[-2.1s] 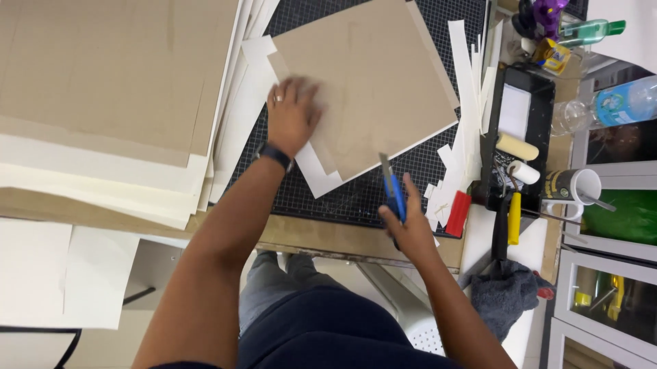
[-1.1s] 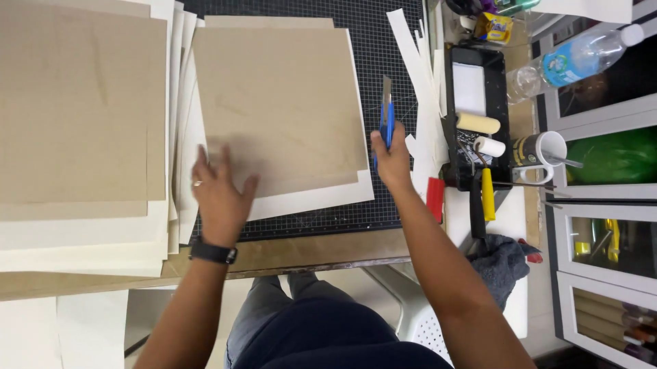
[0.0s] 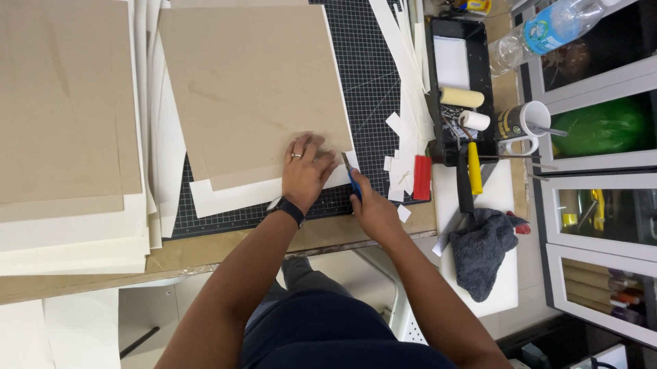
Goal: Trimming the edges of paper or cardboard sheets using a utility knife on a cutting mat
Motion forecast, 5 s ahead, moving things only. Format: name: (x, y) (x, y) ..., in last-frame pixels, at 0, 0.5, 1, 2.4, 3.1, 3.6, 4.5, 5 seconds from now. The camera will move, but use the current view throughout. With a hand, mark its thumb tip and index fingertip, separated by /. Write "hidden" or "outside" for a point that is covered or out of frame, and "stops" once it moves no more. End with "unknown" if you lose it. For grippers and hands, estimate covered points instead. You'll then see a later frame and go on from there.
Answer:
blue utility knife: (353, 180) (355, 201) (373, 208) (333, 27) (335, 46) (346, 95) (340, 50) (340, 57)
small white paper corner piece: (352, 161) (352, 161) (357, 176) (379, 119) stops
left hand: (336, 163)/(334, 153) (336, 163)/(332, 153) (333, 162)/(331, 152) (327, 69)/(320, 53) stops
right hand: (353, 197)/(354, 173) (357, 220)/(358, 193) (371, 225)/(375, 197) (332, 43)/(335, 19) (336, 65)/(337, 45) (348, 114)/(348, 90) (338, 65)/(341, 42) (342, 75)/(341, 54)

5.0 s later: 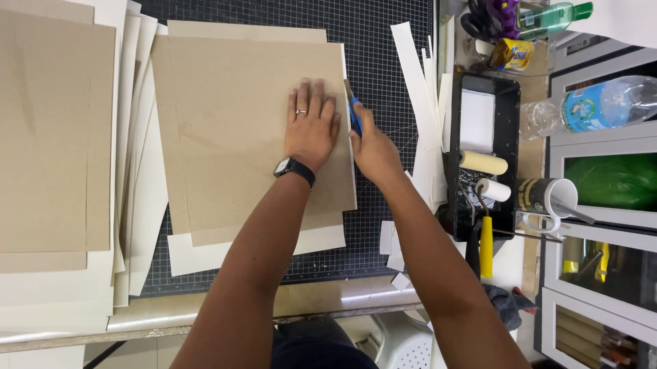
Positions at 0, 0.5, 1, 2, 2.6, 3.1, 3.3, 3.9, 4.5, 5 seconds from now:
blue utility knife: (354, 113) (357, 141) (358, 159) (362, 194) (365, 222) (367, 234) (371, 236) (369, 210) (366, 214) (367, 223)
right hand: (354, 133)/(355, 109) (356, 162)/(358, 138) (354, 181)/(362, 154) (359, 217)/(366, 188) (363, 247)/(369, 219) (364, 259)/(370, 230) (369, 259)/(375, 230) (363, 229)/(372, 202) (364, 236)/(368, 208) (365, 247)/(369, 218)

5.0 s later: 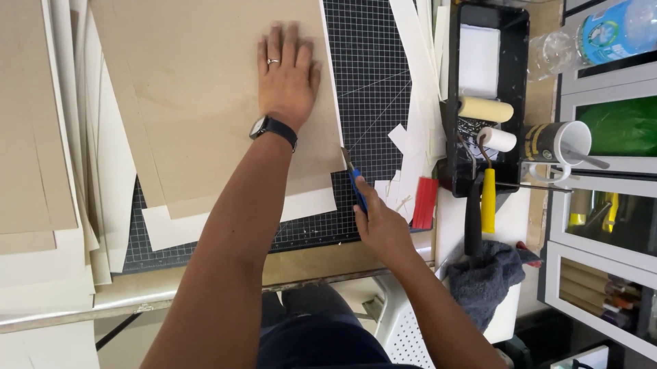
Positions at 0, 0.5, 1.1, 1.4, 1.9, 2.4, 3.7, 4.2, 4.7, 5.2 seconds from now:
blue utility knife: (357, 186) (359, 198) (360, 186) (359, 182) (355, 180) (357, 196) (350, 123) (343, 131) (351, 165) (366, 179)
right hand: (356, 210)/(359, 179) (357, 221)/(360, 191) (355, 206)/(362, 179) (354, 204)/(362, 175) (352, 203)/(356, 173) (357, 219)/(358, 187) (347, 143)/(353, 110) (344, 153)/(346, 118) (351, 189)/(353, 156) (368, 199)/(365, 168)

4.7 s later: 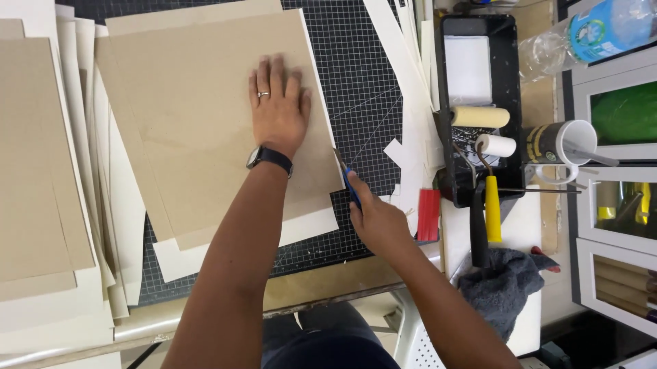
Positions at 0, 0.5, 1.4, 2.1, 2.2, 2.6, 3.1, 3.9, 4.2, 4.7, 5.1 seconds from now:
brown cardboard sheet with white backing: (221, 123) (221, 123) (221, 123) (221, 123) (221, 123) (221, 123) (222, 132) (219, 141) (237, 120) (250, 107) (250, 107)
blue utility knife: (350, 184) (365, 198) (325, 77) (313, 46) (311, 46) (323, 73) (403, 161) (339, 192) (351, 178) (268, 262) (268, 259)
thin white paper strip: (323, 97) (323, 97) (319, 89) (325, 108) (325, 108) (327, 109) (392, 87) (388, 82) stops
wide white paper strip: (289, 232) (289, 232) (289, 232) (289, 232) (289, 232) (289, 232) (289, 232) (269, 238) (307, 204) (318, 198) (318, 198)
left hand: (306, 90)/(298, 73) (307, 91)/(298, 74) (309, 95)/(297, 78) (309, 94)/(298, 76) (310, 95)/(298, 75) (311, 93)/(299, 75) (307, 96)/(297, 85) (220, 259)/(200, 247) (263, 248)/(254, 232) (234, 209)/(233, 184) (234, 210)/(233, 183)
right hand: (352, 208)/(352, 175) (367, 217)/(363, 187) (323, 99)/(327, 64) (315, 66)/(311, 34) (316, 68)/(310, 36) (324, 93)/(321, 60) (394, 180)/(407, 149) (328, 208)/(347, 179) (339, 193)/(359, 165) (266, 281)/(263, 244) (270, 278)/(265, 243)

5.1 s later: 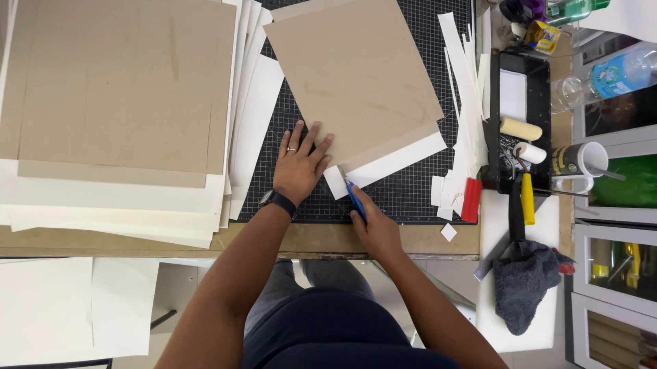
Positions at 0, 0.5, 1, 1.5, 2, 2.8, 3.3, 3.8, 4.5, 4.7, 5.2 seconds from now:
brown cardboard sheet with white backing: (354, 84) (354, 84) (354, 84) (354, 87) (357, 79) (318, 140) (311, 140) (304, 135) stops
blue utility knife: (355, 198) (351, 188) (356, 199) (358, 207) (441, 220) (469, 201) (425, 131) (416, 114) (412, 117) (412, 130) (412, 157)
small white paper corner piece: (336, 182) (336, 182) (336, 182) (335, 183) (430, 192) (446, 187) stops
wide white paper strip: (396, 161) (396, 161) (396, 161) (396, 161) (410, 161) (436, 148) (428, 145) (436, 133) stops
left hand: (330, 157)/(332, 138) (334, 165)/(332, 139) (334, 165)/(332, 138) (327, 151)/(328, 130) (328, 78)/(303, 84) (338, 214)/(346, 227) (392, 128)/(392, 112) stops
right hand: (354, 213)/(355, 184) (354, 213)/(353, 186) (362, 226)/(359, 197) (360, 228)/(360, 196) (441, 240)/(444, 216) (457, 210)/(476, 192) (421, 146)/(433, 120) (412, 130)/(418, 106) (411, 136)/(413, 115) (411, 148)/(413, 128) (411, 175)/(414, 154)

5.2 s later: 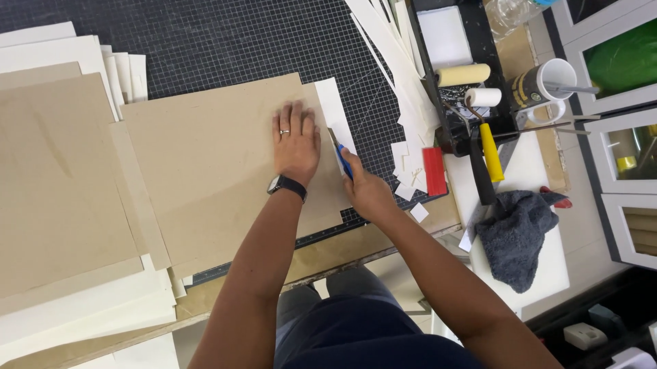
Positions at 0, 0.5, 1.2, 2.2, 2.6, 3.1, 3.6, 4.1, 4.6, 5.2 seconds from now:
blue utility knife: (343, 159) (343, 162) (342, 154) (346, 173) (350, 184) (353, 195) (360, 217) (369, 238) (382, 249) (414, 178)
wide white paper strip: (340, 133) (340, 133) (340, 133) (340, 133) (340, 133) (340, 133) (340, 133) (340, 133) (348, 157) (392, 143)
left hand: (317, 129)/(310, 112) (318, 129)/(311, 111) (319, 129)/(311, 112) (320, 129)/(311, 111) (320, 128)/(311, 112) (320, 129)/(311, 112) (320, 128)/(311, 112) (320, 126)/(313, 110) (320, 127)/(312, 112) (263, 201)/(252, 187)
right hand: (348, 179)/(345, 154) (348, 182)/(345, 157) (342, 171)/(341, 145) (351, 193)/(348, 169) (355, 203)/(352, 179) (358, 216)/(355, 191) (364, 236)/(361, 212) (368, 256)/(369, 228) (381, 268)/(378, 241) (412, 196)/(414, 168)

